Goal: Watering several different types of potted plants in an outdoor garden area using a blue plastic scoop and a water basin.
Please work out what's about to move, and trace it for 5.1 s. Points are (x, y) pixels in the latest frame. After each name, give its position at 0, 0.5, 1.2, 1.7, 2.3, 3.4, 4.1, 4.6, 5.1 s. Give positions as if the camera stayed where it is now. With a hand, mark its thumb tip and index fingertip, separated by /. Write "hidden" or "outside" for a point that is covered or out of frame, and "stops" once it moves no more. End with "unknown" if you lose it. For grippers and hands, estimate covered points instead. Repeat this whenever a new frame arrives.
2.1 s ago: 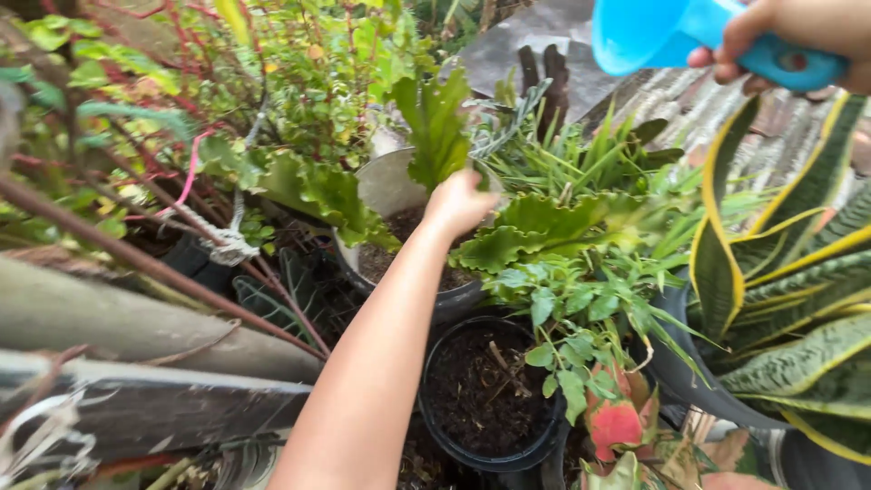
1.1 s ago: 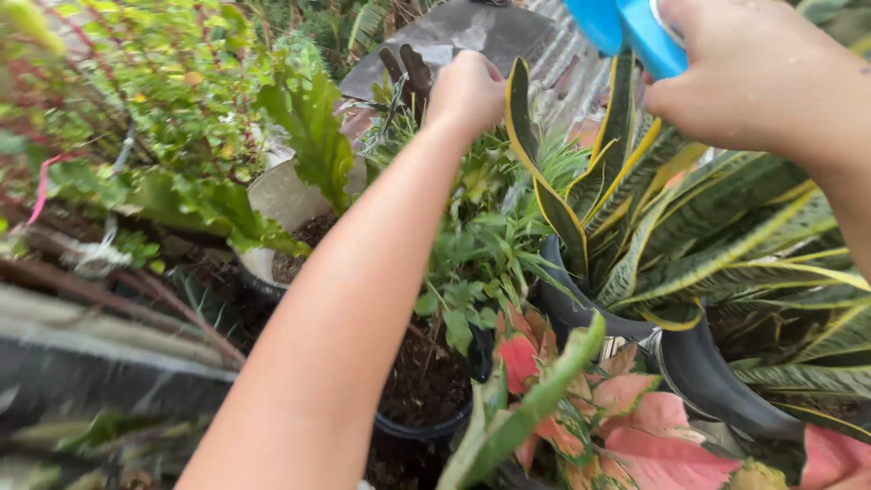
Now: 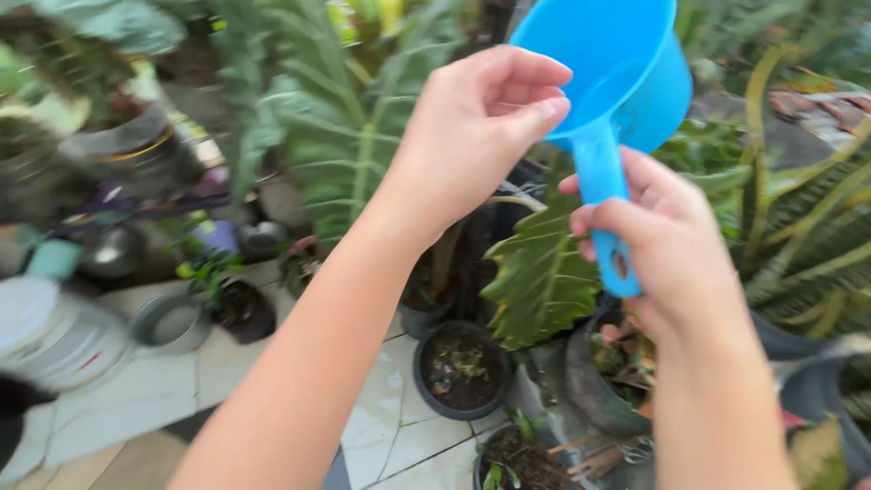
blue plastic scoop: (602, 84) (76, 302) outside outside outside outside outside outside outside
left hand: (562, 105)/(563, 78) outside outside outside outside outside outside outside outside
right hand: (588, 215)/(577, 164) (100, 380)/(97, 358) outside outside outside outside outside outside outside

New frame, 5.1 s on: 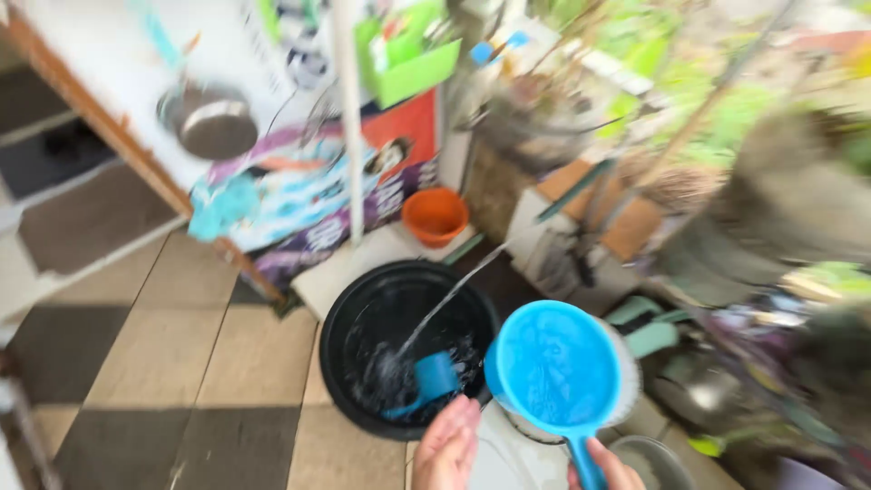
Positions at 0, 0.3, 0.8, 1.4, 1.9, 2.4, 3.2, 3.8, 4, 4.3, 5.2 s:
blue plastic scoop: (554, 372) (772, 476) hidden hidden hidden hidden hidden hidden hidden hidden hidden
left hand: (463, 429)/(462, 399) outside/(623, 471) unknown
right hand: (605, 451)/(586, 482) outside unknown

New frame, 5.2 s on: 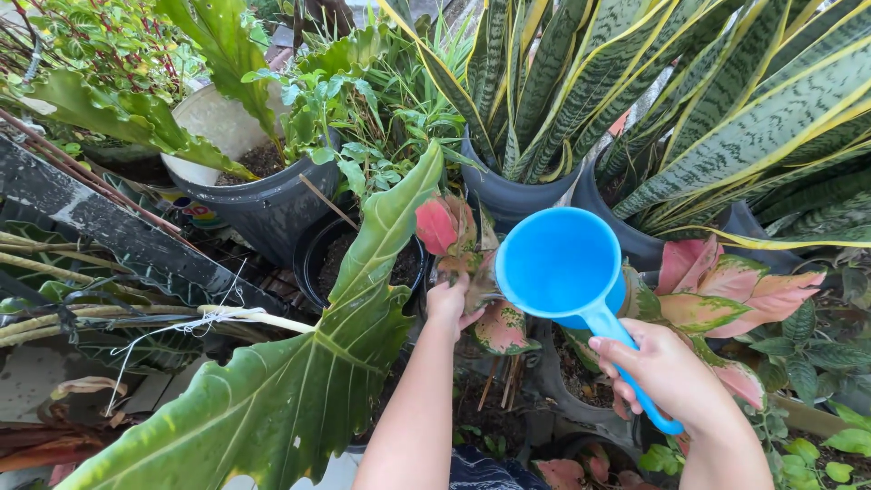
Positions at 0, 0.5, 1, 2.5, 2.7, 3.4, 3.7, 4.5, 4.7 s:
blue plastic scoop: (562, 269) (582, 263) (570, 250) (613, 237) (614, 248) (595, 267) (588, 270) (589, 247) (575, 226)
left hand: (466, 279)/(463, 277) (454, 272)/(457, 284) (441, 248)/(402, 232) (527, 284)/(531, 285) (526, 267)/(522, 270) (501, 301)/(500, 297) (491, 295)/(488, 294) (476, 265)/(474, 271) (477, 255)/(470, 257)
right hand: (588, 340)/(610, 364) (604, 327)/(610, 342) (593, 315)/(596, 324) (629, 316)/(631, 320) (645, 332)/(642, 331) (634, 348)/(630, 338) (626, 349)/(620, 336) (610, 328)/(612, 319) (580, 300)/(584, 283)

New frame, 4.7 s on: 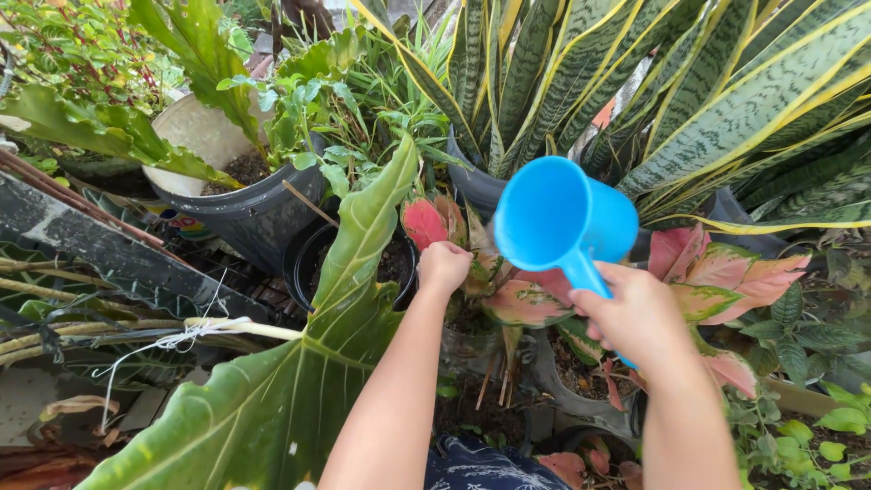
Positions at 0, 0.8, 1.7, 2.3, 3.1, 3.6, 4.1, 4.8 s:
blue plastic scoop: (562, 220) (666, 243) outside outside outside (806, 334) (762, 319) (794, 304)
left hand: (468, 254)/(461, 257) (549, 218)/(555, 229) (651, 291)/(650, 269) (696, 360)/(684, 330) (654, 323)/(623, 295) (634, 342)/(614, 329) (611, 316)/(610, 315) (632, 303)/(623, 284)
right hand: (571, 294)/(574, 277) (746, 369)/(724, 365) outside (749, 329)/(781, 307) (820, 389)/(816, 356) (814, 455)/(802, 427) (786, 445)/(771, 409) (790, 430)/(781, 379)

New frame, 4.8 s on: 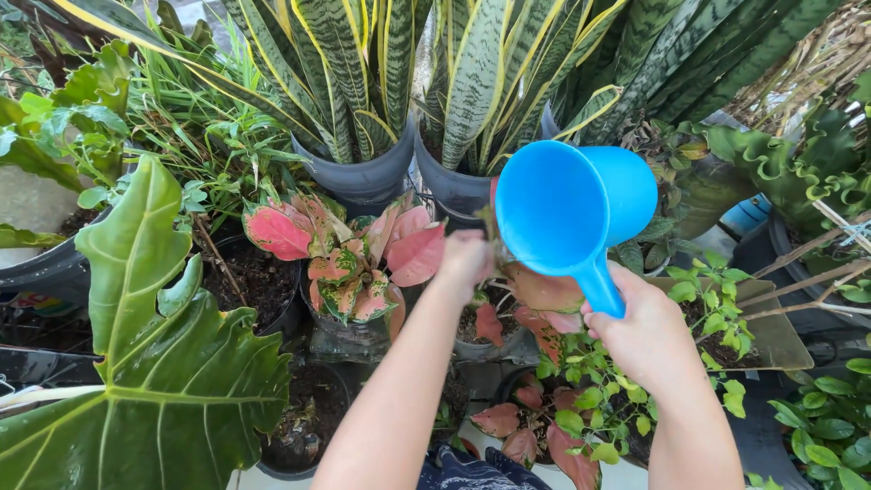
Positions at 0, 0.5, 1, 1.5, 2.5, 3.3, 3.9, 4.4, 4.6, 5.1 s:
blue plastic scoop: (573, 208) (625, 209) (654, 196) (658, 189) (783, 237) outside hidden hidden hidden hidden
left hand: (489, 246)/(483, 231) (549, 240)/(509, 215) (556, 257)/(547, 217) (537, 260)/(542, 244) (657, 261)/(661, 253) outside unknown
right hand: (590, 316)/(581, 276) (636, 323)/(632, 271) (652, 308)/(648, 273) (661, 302)/(659, 249) (727, 378)/(766, 311) outside unknown

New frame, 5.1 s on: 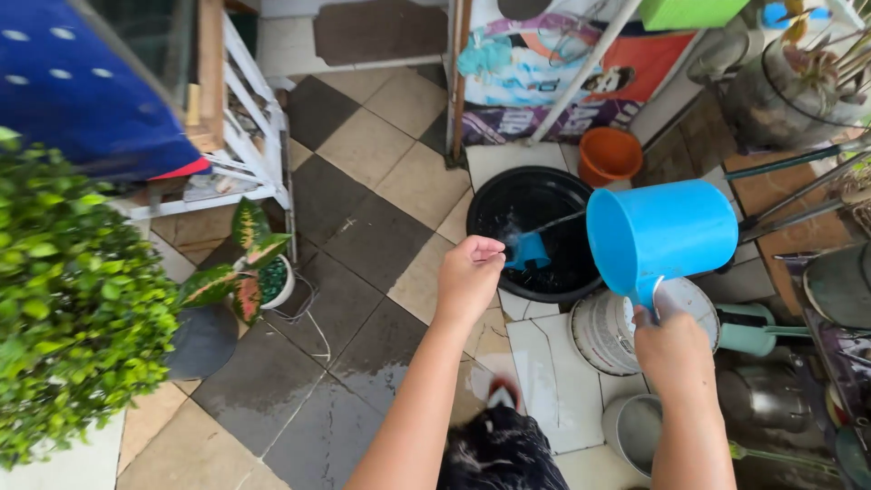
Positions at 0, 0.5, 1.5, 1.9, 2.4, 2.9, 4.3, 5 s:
blue plastic scoop: (660, 237) (624, 165) (520, 225) (512, 237) (533, 226) hidden outside hidden
left hand: (501, 254)/(502, 248) (540, 174)/(539, 171) (491, 229)/(475, 210) (497, 231)/(478, 209) (496, 233)/(484, 228) unknown
right hand: (641, 308)/(645, 298) (624, 210)/(626, 202) (517, 258)/(524, 251) (512, 260)/(516, 262) (535, 254)/(537, 255) unknown

